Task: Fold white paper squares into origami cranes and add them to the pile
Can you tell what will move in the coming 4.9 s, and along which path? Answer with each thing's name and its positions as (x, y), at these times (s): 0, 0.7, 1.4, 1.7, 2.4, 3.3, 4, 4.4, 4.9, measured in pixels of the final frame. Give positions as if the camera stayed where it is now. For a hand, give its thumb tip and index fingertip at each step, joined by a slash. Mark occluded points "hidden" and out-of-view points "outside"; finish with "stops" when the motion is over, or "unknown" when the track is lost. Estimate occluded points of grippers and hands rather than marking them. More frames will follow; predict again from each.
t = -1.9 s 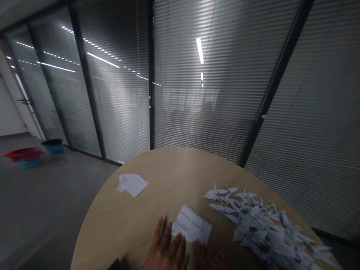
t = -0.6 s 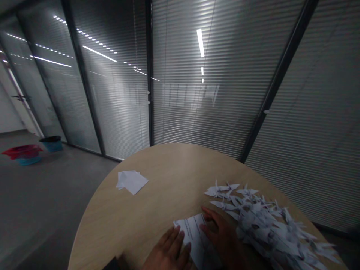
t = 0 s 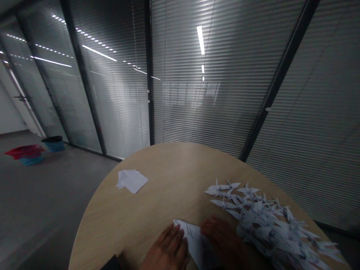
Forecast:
left hand: (189, 255)/(188, 242) (188, 253)/(192, 239) (186, 254)/(190, 242) (186, 255)/(190, 242) (188, 253)/(188, 241) (186, 257)/(191, 241) (186, 257)/(189, 242) (188, 261)/(190, 236) (187, 261)/(192, 235)
right hand: (214, 239)/(201, 234) (218, 250)/(197, 242) (218, 252)/(196, 241) (218, 254)/(197, 243) (211, 258)/(195, 246) (205, 261)/(193, 243) (211, 259)/(197, 244) (205, 260)/(193, 245) (200, 264)/(192, 244)

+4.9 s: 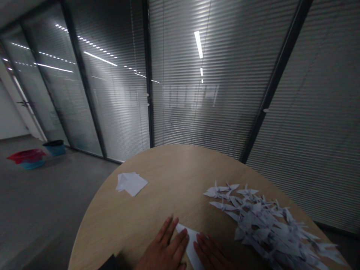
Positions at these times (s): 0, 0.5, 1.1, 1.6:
left hand: (186, 264)/(191, 237) (185, 267)/(190, 232) (189, 256)/(191, 231) (188, 259)/(193, 238)
right hand: (199, 267)/(191, 247) (200, 265)/(193, 247) (204, 261)/(194, 246) (207, 260)/(193, 245)

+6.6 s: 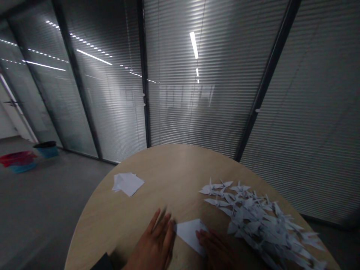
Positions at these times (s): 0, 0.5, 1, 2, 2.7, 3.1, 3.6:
left hand: (164, 243)/(177, 224) (178, 236)/(181, 221) (170, 236)/(184, 227) (171, 236)/(187, 227) outside/(193, 245) (181, 265)/(192, 245) (182, 256)/(186, 238)
right hand: (211, 249)/(196, 239) (201, 250)/(192, 246) (203, 254)/(191, 249) (203, 253)/(193, 251) (208, 244)/(192, 235) (211, 246)/(197, 238) unknown

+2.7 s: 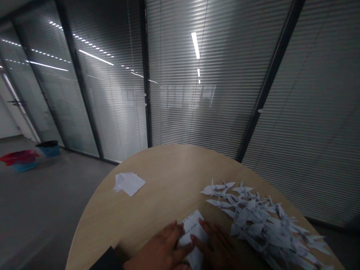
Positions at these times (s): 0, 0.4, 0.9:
left hand: outside/(195, 246) (183, 266)/(194, 246) (184, 257)/(188, 239)

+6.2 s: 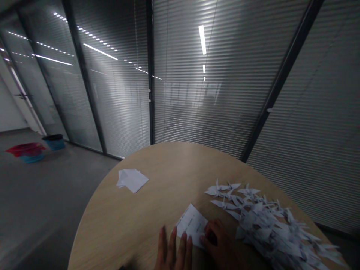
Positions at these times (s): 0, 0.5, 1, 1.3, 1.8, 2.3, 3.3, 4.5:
right hand: (205, 235)/(206, 239) (206, 237)/(206, 239) (208, 238)/(207, 228) (208, 238)/(207, 230) (207, 238)/(206, 236) (214, 251)/(201, 241) (216, 250)/(201, 239) (211, 251)/(199, 236)

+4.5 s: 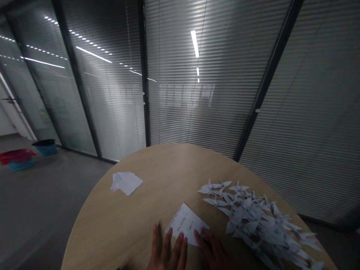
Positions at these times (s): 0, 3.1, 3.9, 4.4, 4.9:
white printed paper square: (187, 226) (188, 227) (188, 228) (192, 236) (192, 239)
left hand: (185, 265)/(187, 243) (185, 255)/(186, 237) (185, 269)/(192, 244) outside/(194, 253) outside/(194, 254)

